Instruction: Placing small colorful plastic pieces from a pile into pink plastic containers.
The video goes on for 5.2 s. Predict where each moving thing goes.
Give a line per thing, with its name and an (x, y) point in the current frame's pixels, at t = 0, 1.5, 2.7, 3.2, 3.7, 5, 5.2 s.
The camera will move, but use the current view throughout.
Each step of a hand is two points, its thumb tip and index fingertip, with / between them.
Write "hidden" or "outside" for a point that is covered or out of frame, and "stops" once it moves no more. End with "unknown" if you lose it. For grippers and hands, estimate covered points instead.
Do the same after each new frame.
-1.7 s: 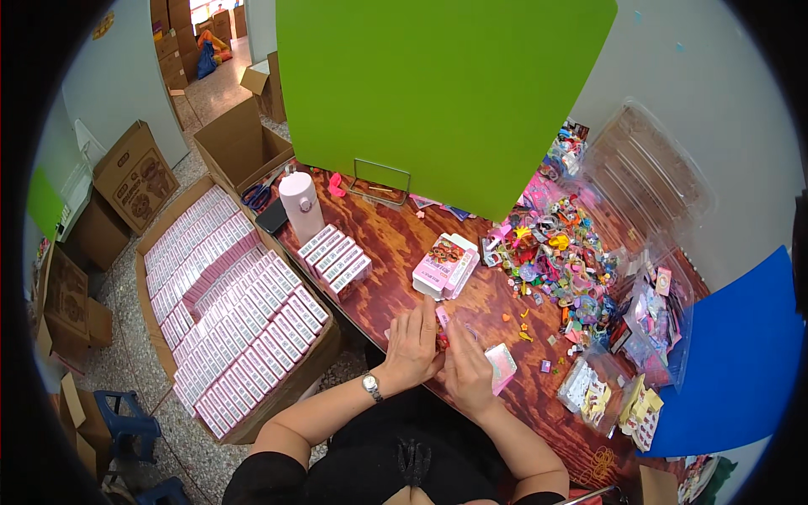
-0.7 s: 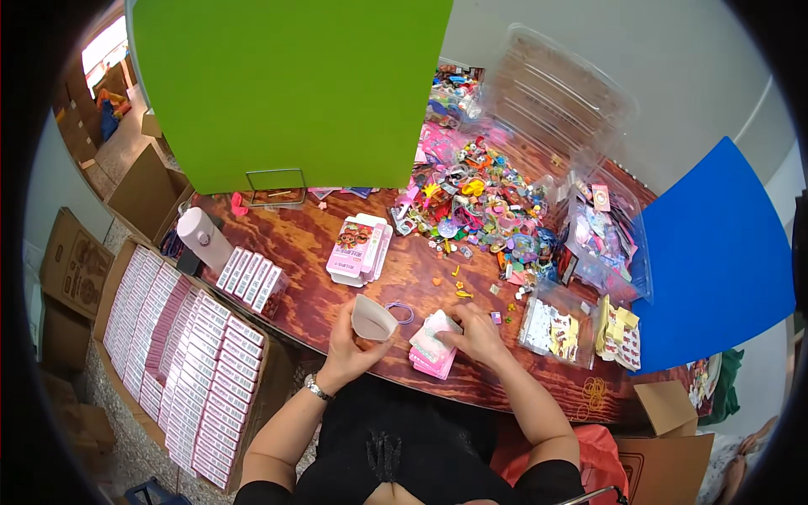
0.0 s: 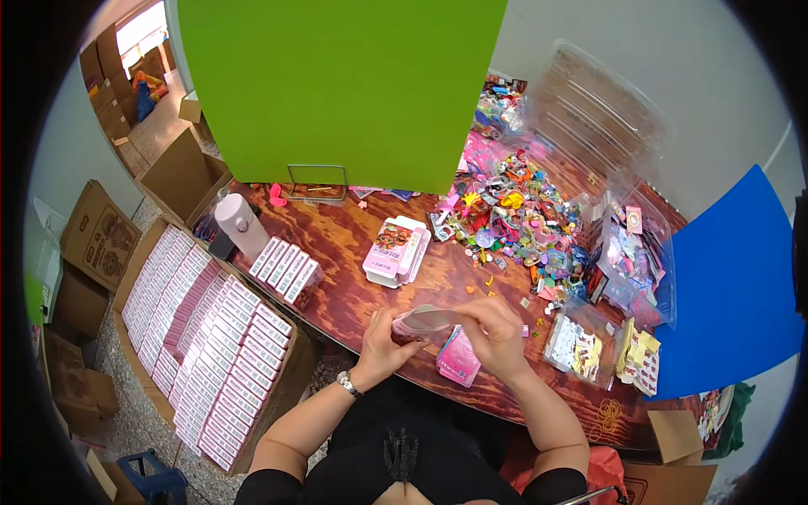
pink printed carton: (412, 326) (414, 325) (431, 337) (408, 323) (373, 311) (390, 320) (391, 315)
purple elastic loop: (425, 314) (425, 314) (425, 314) (425, 314) (425, 314) (397, 309) hidden
small white packet: hidden (588, 341) (449, 322) hidden hidden hidden hidden
left hand: (423, 344)/(406, 312) (418, 344)/(403, 307) (432, 358)/(430, 314) (419, 352)/(399, 302) (389, 334)/(361, 292) (401, 338)/(377, 296) (405, 338)/(373, 292)
right hand: (459, 318)/(456, 307) (583, 341)/(589, 340) (454, 342)/(451, 332) (482, 290)/(485, 278) (484, 267)/(484, 256) (406, 313)/(398, 296) (411, 317)/(399, 296)

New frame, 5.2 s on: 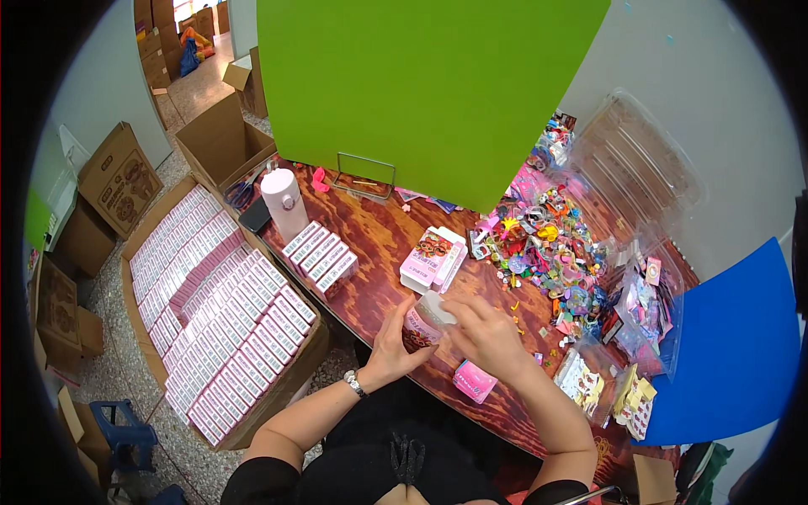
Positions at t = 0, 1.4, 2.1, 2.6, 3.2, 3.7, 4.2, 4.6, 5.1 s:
pink printed carton: (424, 323) (437, 338) (435, 335) (433, 333) (436, 333) (434, 333) (417, 326) (350, 267) (354, 267)
left hand: (433, 347)/(413, 297) (443, 356)/(441, 319) (438, 355)/(421, 297) (439, 355)/(417, 298) (430, 352)/(421, 301) (431, 354)/(417, 301) (408, 341)/(413, 301) (353, 280)/(352, 257) (374, 289)/(357, 254)
right hand: (449, 329)/(444, 307) (460, 334)/(455, 326) (454, 341)/(448, 326) (453, 347)/(451, 326) (452, 347)/(453, 328) (451, 353)/(452, 328) (425, 339)/(426, 309) (424, 290)/(430, 263) (435, 299)/(432, 283)

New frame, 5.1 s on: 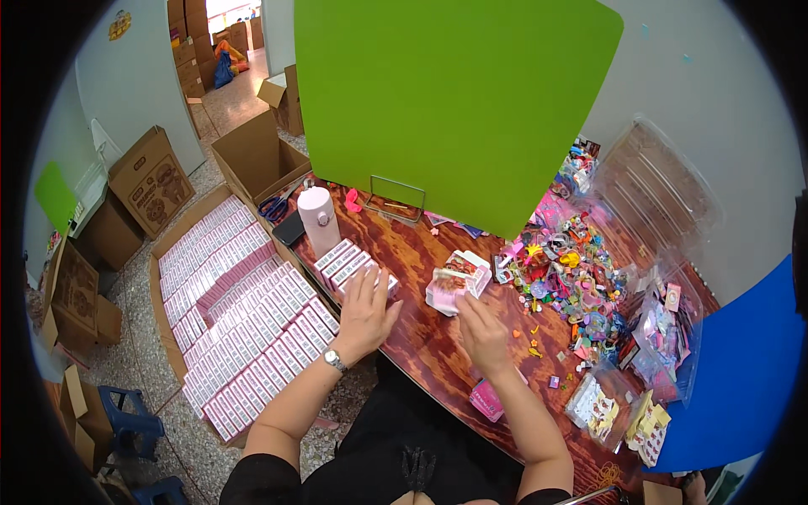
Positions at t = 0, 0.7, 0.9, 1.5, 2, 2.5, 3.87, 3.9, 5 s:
pink printed carton: (448, 289) (436, 317) (444, 328) (445, 338) (442, 335) (446, 337) (457, 349) (456, 347) (446, 351)
pink card: (487, 399) (487, 399) (487, 399) (487, 399) (487, 399) (487, 399) (508, 383) (509, 381) (479, 347)
left hand: (399, 307)/(385, 272) (450, 340)/(421, 302) (453, 348)/(432, 308) (448, 356)/(445, 317) (442, 357)/(432, 304) (444, 359)/(432, 305) (467, 373)/(454, 323) (467, 373)/(454, 322) (457, 368)/(444, 335)
right hand: (457, 319)/(455, 304) (456, 353)/(459, 337) (452, 345)/(456, 331) (460, 338)/(458, 329) (455, 349)/(454, 332) (451, 356)/(459, 331) (518, 373)/(525, 364) (520, 371)/(526, 363) (505, 349)/(506, 339)

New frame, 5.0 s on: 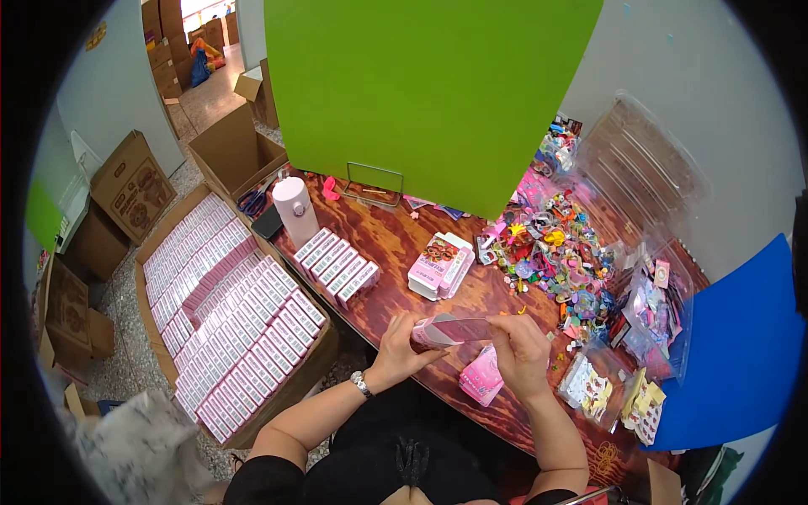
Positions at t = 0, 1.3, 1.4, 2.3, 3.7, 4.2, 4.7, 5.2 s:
pink printed carton: (432, 335) (433, 334) (430, 334) (450, 341) (430, 333) (430, 342) (433, 344) (437, 347)
pink plastic toy piece: hidden hidden hidden (565, 266) (491, 316) hidden hidden hidden
left hand: (445, 352)/(430, 318) (434, 356)/(422, 314) (432, 356)/(419, 313) (448, 364)/(438, 320) (435, 357)/(421, 314) (434, 367)/(422, 324) unknown
right hand: (492, 330)/(491, 320) (534, 354)/(539, 344) (535, 335)/(537, 329) (548, 276)/(553, 269) (529, 297)/(523, 291) (591, 215)/(592, 209) (540, 269)/(542, 264) (528, 276)/(525, 268)

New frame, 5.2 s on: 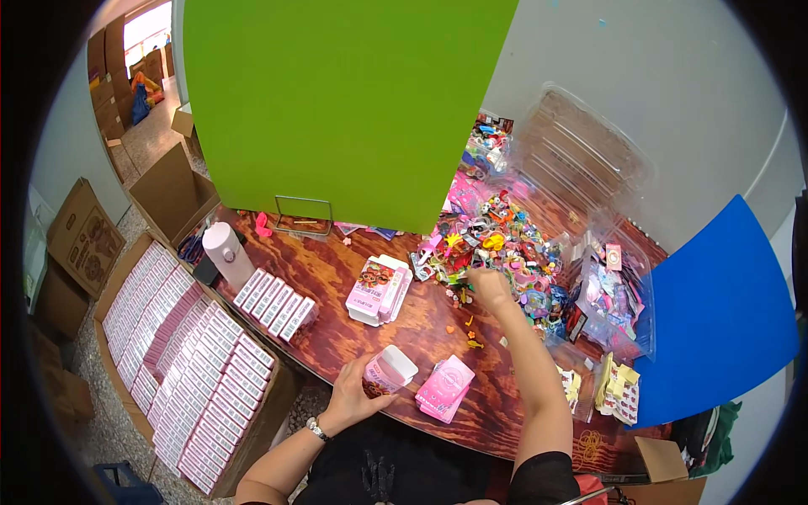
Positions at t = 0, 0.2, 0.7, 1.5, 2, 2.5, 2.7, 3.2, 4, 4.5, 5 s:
pink printed carton: (388, 372) (394, 370) (391, 373) (396, 373) (393, 362) (384, 357) (392, 360) (393, 361) (396, 362) (421, 365) (409, 365)
round blue badge: hidden (466, 285) (429, 322) stops
small white packet: hidden hidden hidden hidden hidden hidden hidden (551, 367) (549, 362) (438, 359) hidden
left hand: (396, 397)/(378, 354) (399, 395)/(382, 353) (399, 397)/(382, 355) (401, 397)/(383, 354) (405, 383)/(381, 340) (393, 380)/(376, 339) (399, 381)/(385, 340) (401, 385)/(385, 344) (402, 386)/(387, 343) (423, 384)/(413, 342) (414, 384)/(402, 339)
right hand: (472, 284)/(468, 276) (475, 283)/(474, 277) (453, 302)/(452, 294) (454, 287)/(450, 276) (406, 355)/(398, 343) (520, 348)/(521, 336) (560, 376)/(564, 371) (554, 371)/(558, 368) (549, 362)/(552, 362) (450, 364)/(452, 356) (426, 372)/(423, 358)

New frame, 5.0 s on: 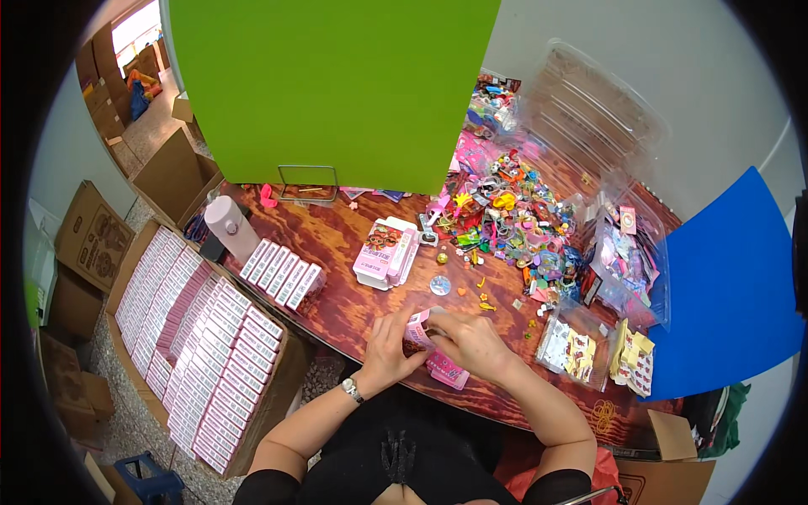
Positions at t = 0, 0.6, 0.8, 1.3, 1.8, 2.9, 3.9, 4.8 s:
pink printed carton: (420, 331) (418, 325) (415, 332) (408, 335) (411, 334) (383, 321) (317, 279) (319, 289)
left hand: (426, 351)/(412, 304) (429, 352)/(406, 308) (427, 356)/(408, 317) (427, 355)/(399, 309) (427, 356)/(394, 297) (387, 340)/(368, 293) (329, 290)/(323, 268) (390, 341)/(386, 318)
right hand: (437, 337)/(434, 323) (433, 344)/(432, 324) (436, 339)/(435, 321) (429, 335)/(426, 320) (429, 335)/(424, 322) (399, 327)/(395, 308) (383, 321)/(374, 303) (457, 329)/(463, 303)

